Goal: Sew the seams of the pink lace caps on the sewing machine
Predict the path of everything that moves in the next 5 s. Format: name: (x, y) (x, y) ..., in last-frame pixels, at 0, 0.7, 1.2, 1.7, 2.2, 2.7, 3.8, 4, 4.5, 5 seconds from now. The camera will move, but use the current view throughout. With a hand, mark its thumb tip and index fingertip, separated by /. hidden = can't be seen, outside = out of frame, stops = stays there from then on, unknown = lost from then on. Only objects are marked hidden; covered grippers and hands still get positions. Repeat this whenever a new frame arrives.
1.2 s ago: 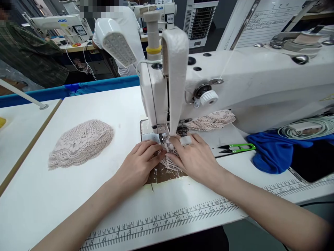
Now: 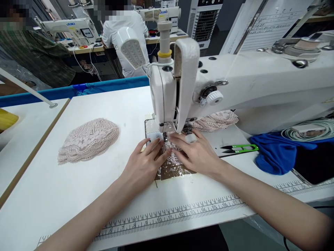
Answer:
pink lace cap: (171, 151) (171, 148) (171, 145) (171, 144) (171, 143) (171, 140) (172, 138) stops
left hand: (158, 157)/(169, 149) (162, 148)/(166, 149) (161, 161)/(170, 152) (161, 160)/(170, 153) (161, 157)/(168, 149) (160, 158)/(170, 151) (156, 150)/(166, 144) (156, 150)/(167, 144) (156, 148)/(166, 140) (156, 147)/(164, 137)
right hand: (174, 150)/(170, 141) (181, 151)/(169, 144) (178, 155)/(172, 157) (179, 154)/(174, 158) (178, 151)/(173, 155) (176, 149)/(172, 151) (173, 151)/(169, 146) (173, 152)/(169, 148) (173, 149)/(168, 143) (174, 147)/(169, 141)

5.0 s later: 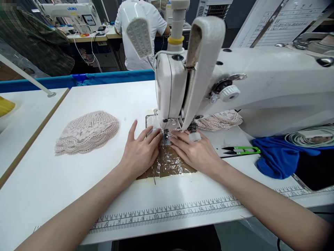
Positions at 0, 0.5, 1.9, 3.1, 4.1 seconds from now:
pink lace cap: (175, 135) (174, 135) (106, 206) (86, 131) (87, 131)
pink lace cap: (219, 120) (219, 120) (219, 120) (219, 120) (206, 119)
left hand: (157, 144)/(166, 134) (162, 149)/(170, 140) (100, 197)/(100, 197) (89, 137)/(87, 119) (171, 171)/(185, 166)
right hand: (175, 145)/(170, 138) (180, 143)/(174, 146) (132, 175)/(130, 181) (112, 124)/(106, 116) (210, 118)/(214, 111)

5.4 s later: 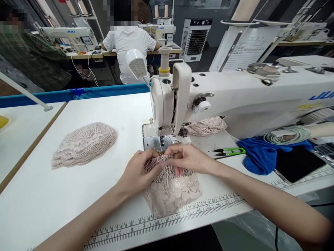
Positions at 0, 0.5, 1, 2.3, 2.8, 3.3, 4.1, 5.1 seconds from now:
pink lace cap: (171, 186) (173, 180) (171, 181) (169, 182) (169, 186) (173, 183) (173, 171) (177, 169)
left hand: (163, 162)/(159, 164) (158, 162)/(157, 164) (158, 163)/(157, 166) (158, 169)/(172, 163) (158, 170)/(169, 172) (162, 163)/(161, 151) (164, 162)/(168, 150) (166, 160)/(168, 149)
right hand: (164, 164)/(166, 165) (172, 161)/(168, 162) (171, 163)/(168, 164) (174, 176)/(175, 179) (175, 184)/(176, 185) (167, 154)/(165, 158) (171, 152)/(168, 148) (171, 151)/(168, 145)

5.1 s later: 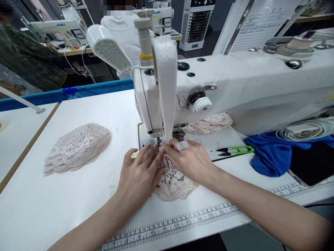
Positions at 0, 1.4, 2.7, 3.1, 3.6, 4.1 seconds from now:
pink lace cap: (173, 176) (165, 158) (163, 160) (164, 156) (163, 151) (163, 149)
left hand: (162, 163)/(164, 151) (157, 172)/(155, 167) (158, 172)/(166, 163) (156, 167)/(165, 157) (154, 158)/(162, 149) (155, 156)/(162, 156)
right hand: (168, 152)/(165, 146) (175, 167)/(174, 165) (179, 163)/(173, 168) (177, 160)/(172, 164) (176, 152)/(167, 153) (174, 151)/(164, 151)

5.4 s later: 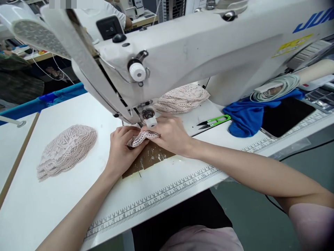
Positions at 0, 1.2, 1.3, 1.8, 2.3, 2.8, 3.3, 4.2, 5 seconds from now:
pink lace cap: (143, 137) (140, 137) (140, 136) (141, 133) (141, 134) (145, 136) (146, 137) (144, 137) (139, 130)
left hand: (145, 139)/(142, 137) (141, 138)/(138, 139) (139, 138)/(137, 138) (142, 136)/(141, 137) (140, 137)/(142, 138) (141, 143)/(140, 147) (142, 141)/(145, 144) (143, 153)/(148, 143) (140, 142)/(147, 132)
right hand: (147, 132)/(141, 130) (146, 132)/(141, 131) (146, 132)/(142, 131) (147, 130)/(142, 126) (148, 130)/(143, 126) (151, 133)/(144, 133) (150, 133)/(145, 134) (157, 143)/(151, 147) (156, 134)/(151, 137)

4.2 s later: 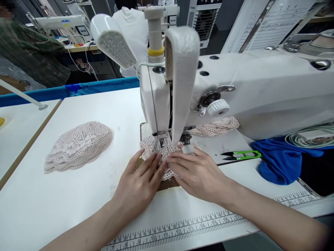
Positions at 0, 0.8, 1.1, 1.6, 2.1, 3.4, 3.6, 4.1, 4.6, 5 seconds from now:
pink lace cap: (164, 155) (160, 145) (159, 143) (159, 143) (159, 138) (156, 135) (157, 135) (156, 136) (162, 175) (168, 174)
left hand: (159, 173)/(168, 162) (159, 159)/(168, 150) (162, 170)/(169, 159) (163, 171)/(168, 160) (161, 168)/(167, 155) (161, 163)/(166, 152) (161, 164)/(166, 151) (157, 161)/(155, 149) (153, 161)/(162, 155) (164, 170)/(168, 155)
right hand: (179, 166)/(170, 167) (177, 154)/(170, 155) (175, 158)/(165, 153) (176, 160)/(167, 156) (176, 156)/(165, 152) (175, 151)/(167, 148) (175, 151)/(167, 148) (179, 151)/(167, 149) (175, 160)/(164, 160) (176, 157)/(169, 151)

